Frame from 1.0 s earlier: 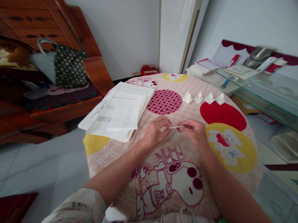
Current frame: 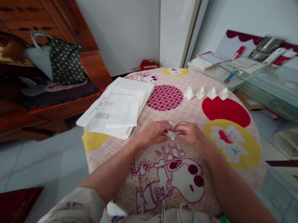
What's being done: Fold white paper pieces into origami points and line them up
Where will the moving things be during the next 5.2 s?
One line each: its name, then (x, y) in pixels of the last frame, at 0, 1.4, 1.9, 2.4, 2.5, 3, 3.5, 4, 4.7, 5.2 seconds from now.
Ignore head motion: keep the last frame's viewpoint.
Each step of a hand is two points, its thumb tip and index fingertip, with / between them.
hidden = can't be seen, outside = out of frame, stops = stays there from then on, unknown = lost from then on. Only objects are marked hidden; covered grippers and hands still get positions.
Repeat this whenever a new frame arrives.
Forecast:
folded white paper piece: (172, 132) (172, 138) stops
left hand: (167, 136)/(173, 134) (167, 136)/(167, 140) (168, 132)/(165, 136) (167, 132)/(166, 135) stops
right hand: (177, 135)/(173, 134) (176, 137)/(177, 142) (176, 133)/(177, 138) (178, 133)/(179, 137) (178, 134)/(180, 137) (178, 134)/(181, 137) (184, 135)/(183, 136) (182, 135)/(182, 137) (177, 135)/(181, 136) (182, 129)/(180, 129)

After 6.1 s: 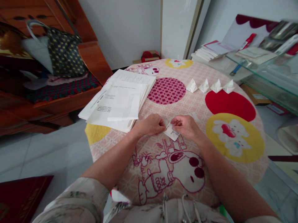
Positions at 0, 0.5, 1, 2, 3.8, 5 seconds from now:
folded white paper piece: (171, 131) (171, 131) (171, 131) (171, 131) (174, 117) (171, 124)
left hand: (163, 129)/(160, 134) (163, 128)/(160, 130) (166, 127)/(162, 129) (166, 128)/(163, 128) (170, 119)/(171, 118) (167, 123)/(165, 126)
right hand: (174, 128)/(171, 126) (174, 129)/(172, 127) (175, 130)/(172, 127) (173, 129)/(172, 128) (180, 119)/(178, 122) (178, 127)/(178, 131)

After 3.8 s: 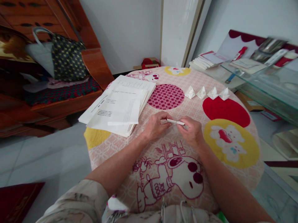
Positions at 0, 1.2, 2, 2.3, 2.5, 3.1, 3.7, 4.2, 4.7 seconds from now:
folded white paper piece: (173, 122) (170, 129) (171, 130) (170, 129) (171, 129) (174, 131) stops
left hand: (169, 124)/(170, 123) (166, 128)/(164, 131) (166, 127)/(164, 129) (165, 127)/(163, 129) (165, 127)/(166, 127) (170, 131)/(171, 135) stops
right hand: (179, 124)/(177, 127) (177, 132)/(177, 136) (176, 131)/(179, 135) (176, 131)/(179, 135) (176, 131)/(179, 135) (178, 132)/(181, 136) (176, 131)/(179, 132) (174, 132)/(178, 132) (180, 133)/(179, 132)

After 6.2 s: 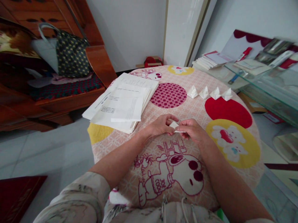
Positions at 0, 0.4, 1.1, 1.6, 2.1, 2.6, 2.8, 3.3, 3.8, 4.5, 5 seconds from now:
folded white paper piece: (175, 127) (176, 126) (174, 124) (175, 123) (173, 120) (172, 123) (173, 122) (170, 119) (170, 119) (171, 120) (173, 123)
left hand: (174, 133)/(178, 122) (172, 132)/(176, 123) (175, 128)/(175, 123) (176, 127)/(174, 119) (175, 122)/(172, 119) (174, 118)/(178, 119) (173, 117)/(177, 118) (167, 115)/(171, 116) (170, 114)/(172, 118) (170, 114)/(173, 119) (177, 118)/(175, 123)
right hand: (176, 130)/(180, 132) (178, 128)/(182, 131) (175, 129)/(178, 132) (179, 128)/(181, 131) (180, 120)/(180, 124) (179, 120)/(178, 126) (180, 119)/(177, 122) (177, 122)/(172, 118) (176, 122)/(170, 121) (177, 122)/(175, 128) (177, 121)/(173, 117)

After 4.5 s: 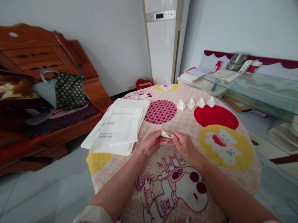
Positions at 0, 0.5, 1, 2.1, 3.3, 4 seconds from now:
left hand: (165, 129)/(167, 133) (170, 132)/(170, 137) (169, 132)/(166, 134) (168, 130)/(167, 138) (165, 129)/(164, 141) (170, 136)/(168, 139)
right hand: (171, 136)/(171, 142) (171, 135)/(168, 131) (171, 133)/(170, 141) (171, 136)/(171, 144) (167, 141)/(169, 149) (166, 145)/(169, 151)

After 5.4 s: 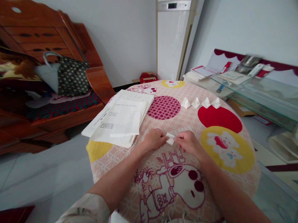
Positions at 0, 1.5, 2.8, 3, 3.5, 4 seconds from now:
left hand: (168, 137)/(163, 143) (165, 137)/(162, 140) (167, 140)/(169, 142) (168, 139)/(169, 142) (169, 139)/(169, 142) (166, 136)/(168, 134)
right hand: (174, 139)/(177, 144) (173, 136)/(175, 139) (174, 133)/(176, 137) (174, 136)/(175, 138) (178, 137)/(175, 137) (173, 137)/(174, 138)

